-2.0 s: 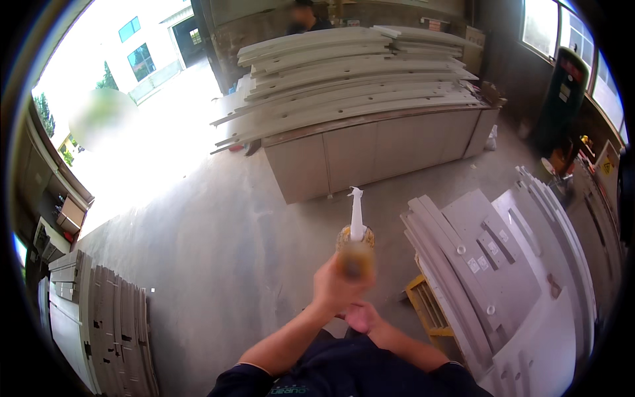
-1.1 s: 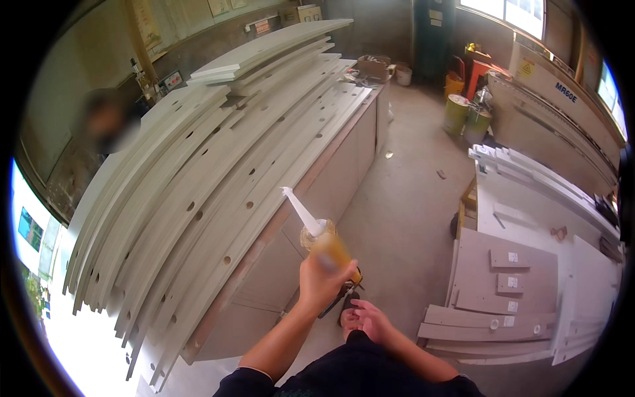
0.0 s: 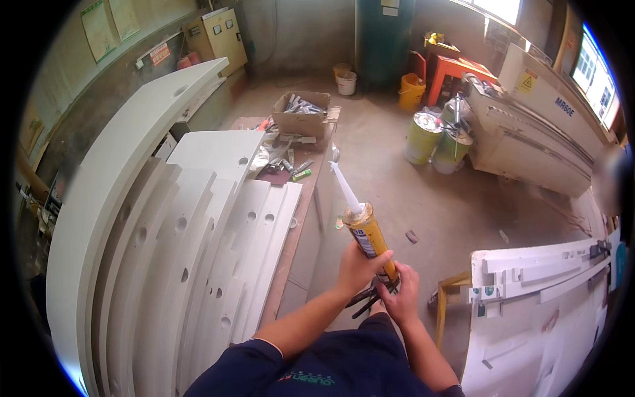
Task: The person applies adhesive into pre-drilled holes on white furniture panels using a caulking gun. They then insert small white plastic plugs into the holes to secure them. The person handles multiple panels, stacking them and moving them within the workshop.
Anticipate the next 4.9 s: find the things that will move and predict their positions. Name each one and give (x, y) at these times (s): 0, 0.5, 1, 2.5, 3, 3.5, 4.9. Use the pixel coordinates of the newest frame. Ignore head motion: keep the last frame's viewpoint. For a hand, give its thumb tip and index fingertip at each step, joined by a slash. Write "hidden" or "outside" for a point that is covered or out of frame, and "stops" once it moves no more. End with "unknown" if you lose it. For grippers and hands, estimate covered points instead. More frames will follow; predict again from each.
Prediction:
yellow caulking gun: (370, 241) (335, 149) (289, 130) (266, 145) stops
left hand: (389, 254)/(379, 246) (348, 150)/(341, 154) (299, 154)/(291, 159) (311, 145)/(300, 150) (363, 120)/(364, 125) (405, 153)/(409, 155) (411, 118)/(416, 119)
right hand: (381, 286)/(397, 265) (358, 180)/(361, 165) (308, 148)/(312, 139) (367, 117)/(359, 117) (341, 105)/(339, 107) (316, 128)/(315, 130) (300, 154)/(299, 155)

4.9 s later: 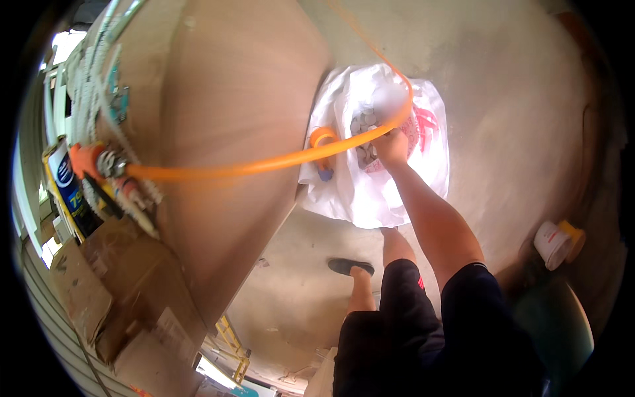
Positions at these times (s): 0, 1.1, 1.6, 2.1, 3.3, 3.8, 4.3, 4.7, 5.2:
small white plastic plug: hidden hidden hidden hidden hidden hidden hidden (91, 263) (117, 301)
left hand: (302, 381)/(307, 381) (262, 372)/(266, 370) (228, 358)/(227, 355) (136, 318)/(138, 312) (68, 221)/(70, 218) (67, 217)/(69, 216) (79, 239)/(81, 238) (92, 261)/(93, 258) (105, 279)/(105, 276)
right hand: (373, 137)/(376, 133) (270, 392)/(263, 388) (221, 380)/(219, 374) (128, 316)/(128, 311) (69, 216)/(69, 213) (68, 212)/(67, 211) (80, 238)/(80, 237) (92, 263)/(93, 262) (120, 301)/(120, 301)

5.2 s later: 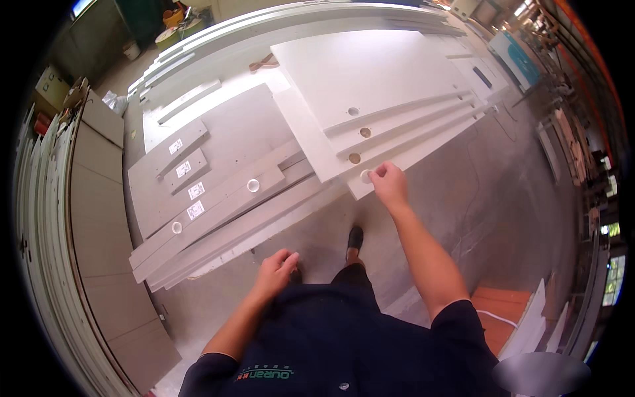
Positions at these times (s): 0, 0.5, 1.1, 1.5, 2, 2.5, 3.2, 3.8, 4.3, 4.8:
small white plastic plug: (366, 177) (350, 164) stops
small white plastic plug: hidden hidden hidden (379, 152) (377, 131) (361, 137) stops
small white plastic plug: hidden (329, 266) (327, 261) (330, 241) (369, 209) (364, 228) (354, 231) (353, 223) (351, 225) (349, 228)
small white plastic plug: hidden hidden hidden hidden hidden hidden hidden (385, 139) (376, 133) (370, 139)
left hand: (297, 256)/(297, 263) (320, 252)/(328, 258) (318, 246)/(325, 251) (327, 231)/(324, 228) (370, 205)/(366, 204) (364, 225)/(361, 223) (354, 229)/(351, 226) (352, 221)/(350, 217) (351, 223)/(350, 220) (348, 227)/(347, 223)
right hand: (371, 174)/(378, 177) (352, 161)/(359, 160) (370, 172)/(360, 167) (377, 153)/(370, 148) (374, 133)/(372, 132) (360, 136)/(363, 131) (365, 136)/(361, 134) (383, 143)/(373, 136) (374, 138)/(370, 132) (369, 137)/(369, 136)

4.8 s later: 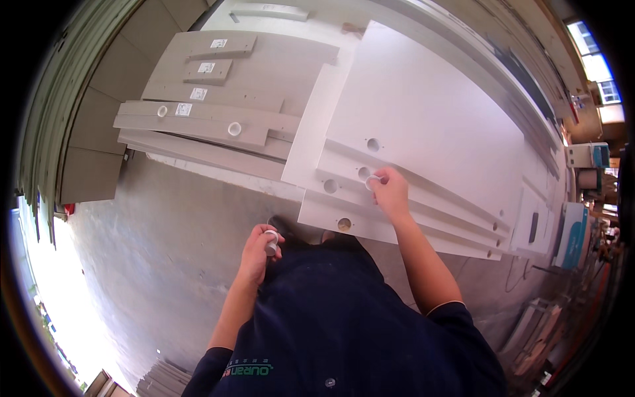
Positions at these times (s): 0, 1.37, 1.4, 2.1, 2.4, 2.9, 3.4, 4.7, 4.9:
small white plastic plug: (271, 236) (274, 236) (276, 237) (312, 197) (324, 193) (334, 225) (347, 225) (340, 220) (341, 219)
small white plastic plug: (373, 183) (369, 217) (370, 217) (353, 231) (358, 235) (371, 231) (378, 236) (423, 255) (446, 274)
left hand: (270, 235)/(274, 231) (273, 236)/(277, 233) (274, 236)/(278, 233) (313, 196)/(305, 197) (322, 191)/(309, 193) (329, 222)/(318, 224) (341, 223)/(329, 225) (330, 218)/(318, 215) (329, 216)/(314, 218)
right hand: (373, 179)/(376, 179) (370, 213)/(372, 210) (370, 214)/(372, 211) (355, 227)/(357, 226) (359, 230)/(361, 231) (372, 228)/(374, 227) (379, 233)/(381, 232) (426, 253)/(424, 252) (449, 270)/(448, 270)

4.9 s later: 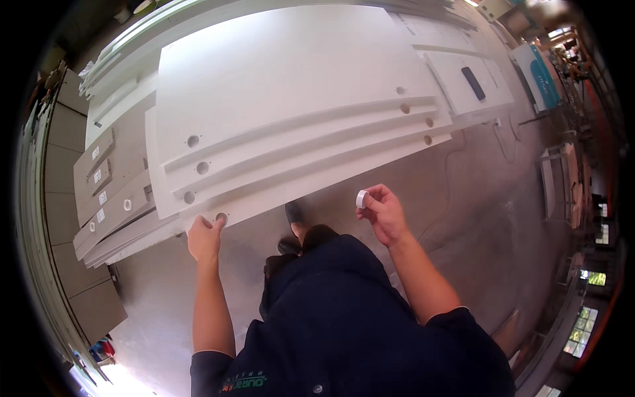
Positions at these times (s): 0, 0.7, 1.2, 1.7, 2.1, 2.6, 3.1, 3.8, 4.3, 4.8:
small white plastic plug: (361, 199) (426, 143) (422, 144) (421, 143) (422, 142) (429, 137) stops
small white plastic plug: hidden hidden hidden hidden hidden (403, 188) (420, 126) stops
left hand: (219, 222)/(210, 231) (285, 294)/(289, 299) (319, 294)/(323, 298) (320, 289)/(324, 293) (325, 276)/(329, 280) (396, 172)/(395, 175) (358, 217)/(363, 222) (337, 252)/(344, 254) (335, 249)/(341, 250) (319, 276)/(323, 277)
right hand: (364, 193)/(365, 193) (426, 142)/(429, 144) (422, 142)/(426, 144) (419, 143)/(422, 141) (431, 162)/(419, 149) (409, 193)/(403, 186) (423, 124)/(426, 124) (430, 139)/(420, 129) (429, 141)/(419, 130) (430, 134)/(420, 124)

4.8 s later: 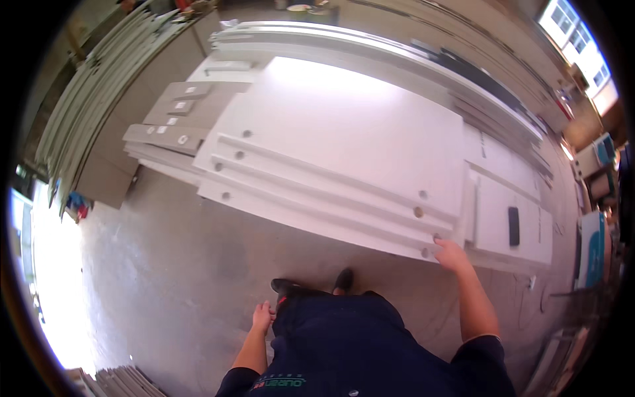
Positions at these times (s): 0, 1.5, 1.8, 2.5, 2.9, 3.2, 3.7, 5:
small white plastic plug: (184, 139) (183, 138) (173, 180) (414, 224) (422, 215) (422, 217) (430, 219) hidden
left hand: (267, 302)/(270, 306) (163, 301)/(167, 302) (161, 279)/(163, 280) (190, 247)/(191, 249) (197, 246)/(198, 248) (206, 245)/(206, 246) (203, 265)/(205, 267) (151, 273)/(157, 277)
right hand: (438, 254)/(437, 241) (190, 144)/(190, 140) (178, 185)/(185, 185) (412, 231)/(414, 233) (416, 232)/(418, 223) (421, 231)/(418, 225) (430, 234)/(438, 216) (162, 139)/(161, 131)

